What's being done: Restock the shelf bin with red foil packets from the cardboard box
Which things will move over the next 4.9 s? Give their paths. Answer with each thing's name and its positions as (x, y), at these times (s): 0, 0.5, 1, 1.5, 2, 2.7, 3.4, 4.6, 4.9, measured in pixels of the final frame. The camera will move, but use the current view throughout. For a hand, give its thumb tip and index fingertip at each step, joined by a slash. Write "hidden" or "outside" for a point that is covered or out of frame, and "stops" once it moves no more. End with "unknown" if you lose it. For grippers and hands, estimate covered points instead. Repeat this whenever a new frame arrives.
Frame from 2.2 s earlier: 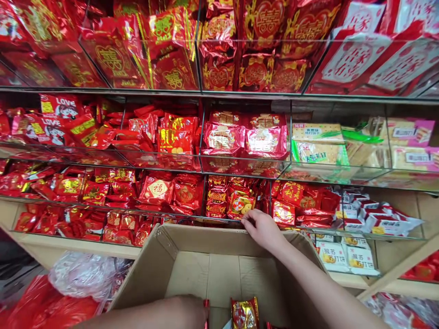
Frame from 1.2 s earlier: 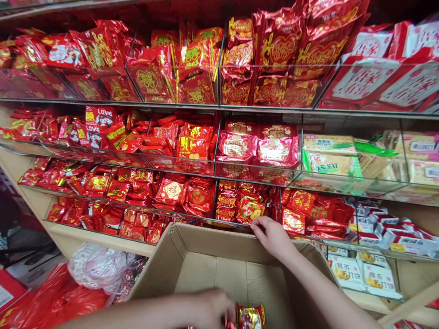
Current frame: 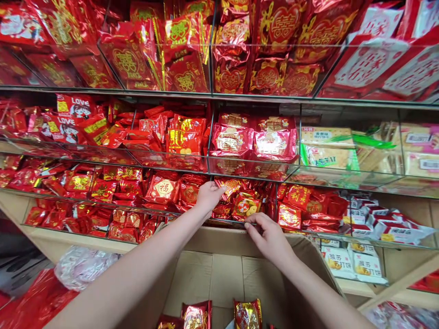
red foil packet with gold print: (196, 316) (196, 316) (196, 316) (196, 316) (196, 316) (196, 316) (205, 328) (230, 222) (228, 204)
left hand: (226, 186)/(222, 187) (239, 181)/(237, 183) (242, 184)/(241, 184) (259, 202)/(250, 186) (229, 200)/(234, 190) (226, 227)/(230, 220) outside/(215, 327) (209, 221)/(208, 210) (206, 210)/(212, 201)
right hand: (248, 223)/(246, 226) (248, 228)/(246, 232) (248, 229)/(246, 232) (247, 228)/(246, 231) (248, 229)/(245, 233) (248, 231)/(245, 234) (247, 233)/(244, 235) (236, 225)/(240, 221) (226, 210)/(229, 202)

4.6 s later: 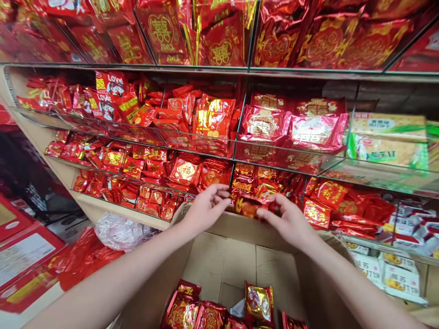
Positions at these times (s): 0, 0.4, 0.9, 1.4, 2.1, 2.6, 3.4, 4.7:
red foil packet with gold print: (252, 208) (248, 191) (244, 188) (244, 187) (244, 194) hidden hidden hidden
red foil packet with gold print: (211, 318) (211, 318) (211, 318) (211, 318) (211, 318) (211, 318) (211, 323) (250, 215)
left hand: (230, 204)/(230, 194) (226, 194)/(233, 186) (231, 199)/(235, 189) (236, 200)/(236, 191) (238, 202)/(242, 187) (236, 202)/(244, 189) (226, 201)/(232, 192) (244, 205)/(239, 195)
right hand: (258, 212)/(261, 208) (245, 197)/(249, 190) (247, 193)/(250, 189) (248, 192)/(251, 192) (257, 239)/(253, 242) (265, 289)/(260, 286) outside/(223, 328) (254, 213)/(260, 216)

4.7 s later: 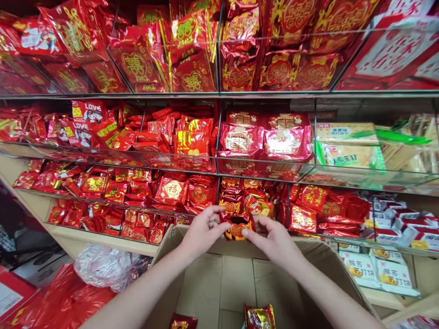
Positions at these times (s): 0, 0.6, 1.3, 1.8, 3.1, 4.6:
red foil packet with gold print: (237, 230) (232, 208) stops
red foil packet with gold print: (181, 324) (181, 324) (181, 324) outside (233, 195) (206, 233)
left hand: (232, 220)/(227, 209) (226, 212)/(233, 198) (226, 211)/(232, 200) (214, 218)/(219, 212) (219, 201)/(224, 196) (233, 226)/(224, 212)
right hand: (243, 227)/(249, 229) (238, 209)/(239, 200) (237, 216)/(238, 206) outside (252, 199)/(249, 199) (245, 242)/(248, 241)

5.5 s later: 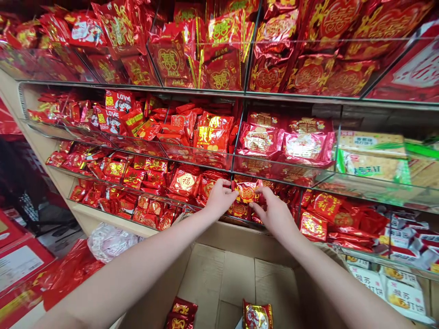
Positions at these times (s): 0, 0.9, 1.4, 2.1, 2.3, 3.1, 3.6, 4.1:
red foil packet with gold print: (180, 319) (180, 319) (180, 319) (180, 319) (180, 319) (180, 319) (180, 319) outside
left hand: (240, 191)/(233, 186) (249, 199)/(247, 182) (258, 204)/(255, 182) (247, 186)/(249, 181) (247, 186)/(251, 180) (250, 188)/(253, 182) (247, 210)/(246, 209) outside
right hand: (253, 203)/(255, 194) (257, 191)/(255, 190) (262, 214)/(260, 201) (263, 213)/(259, 204) (264, 213)/(259, 204) (265, 214)/(260, 204) (265, 215)/(258, 207) (268, 216)/(264, 211)

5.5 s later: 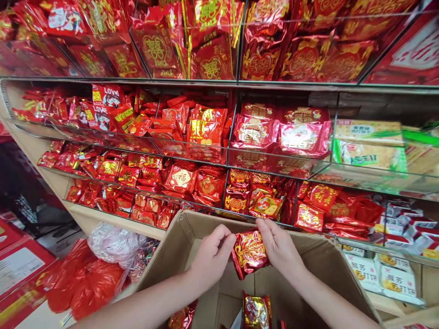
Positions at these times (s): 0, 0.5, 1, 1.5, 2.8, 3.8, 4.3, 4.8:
red foil packet with gold print: (250, 251) (245, 225) (251, 184) (252, 180) (262, 180) stops
red foil packet with gold print: (181, 318) (181, 318) (181, 318) (181, 318) (181, 318) outside (240, 286) (256, 231)
left hand: (235, 235)/(233, 243) (247, 223)/(237, 218) (233, 204)/(235, 186) (240, 197)/(239, 178) (240, 201)/(240, 180) outside/(202, 311) (233, 291)/(229, 280) (245, 212)/(246, 222)
right hand: (259, 222)/(260, 237) (251, 237)/(255, 217) (255, 186)/(261, 178) (247, 180)/(252, 180) (267, 204)/(268, 192) (274, 215)/(274, 208) (276, 214)/(274, 214) (263, 212)/(262, 223)

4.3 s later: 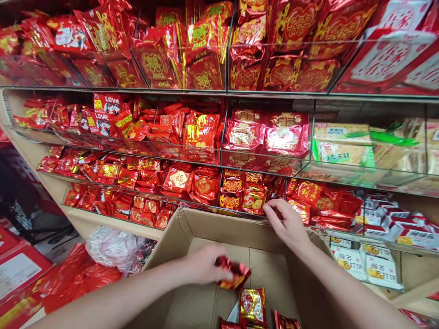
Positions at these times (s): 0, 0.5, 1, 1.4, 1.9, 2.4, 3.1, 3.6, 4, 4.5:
red foil packet with gold print: (233, 273) (246, 223) (260, 184) (261, 181) stops
left hand: (228, 280)/(224, 271) (238, 208)/(240, 217) (240, 200)/(246, 189) (251, 203)/(252, 184) (255, 199)/(252, 181) (259, 196)/(258, 177) (262, 197)/(257, 178) (261, 197)/(258, 177) (260, 198)/(256, 178) (255, 215)/(262, 204)
right hand: (266, 208)/(264, 209) (254, 207)/(254, 217) (263, 192)/(273, 179) (265, 186)/(268, 184) (263, 184)/(261, 178) (268, 195)/(265, 193) (289, 236)/(285, 233) (290, 240)/(287, 237) stops

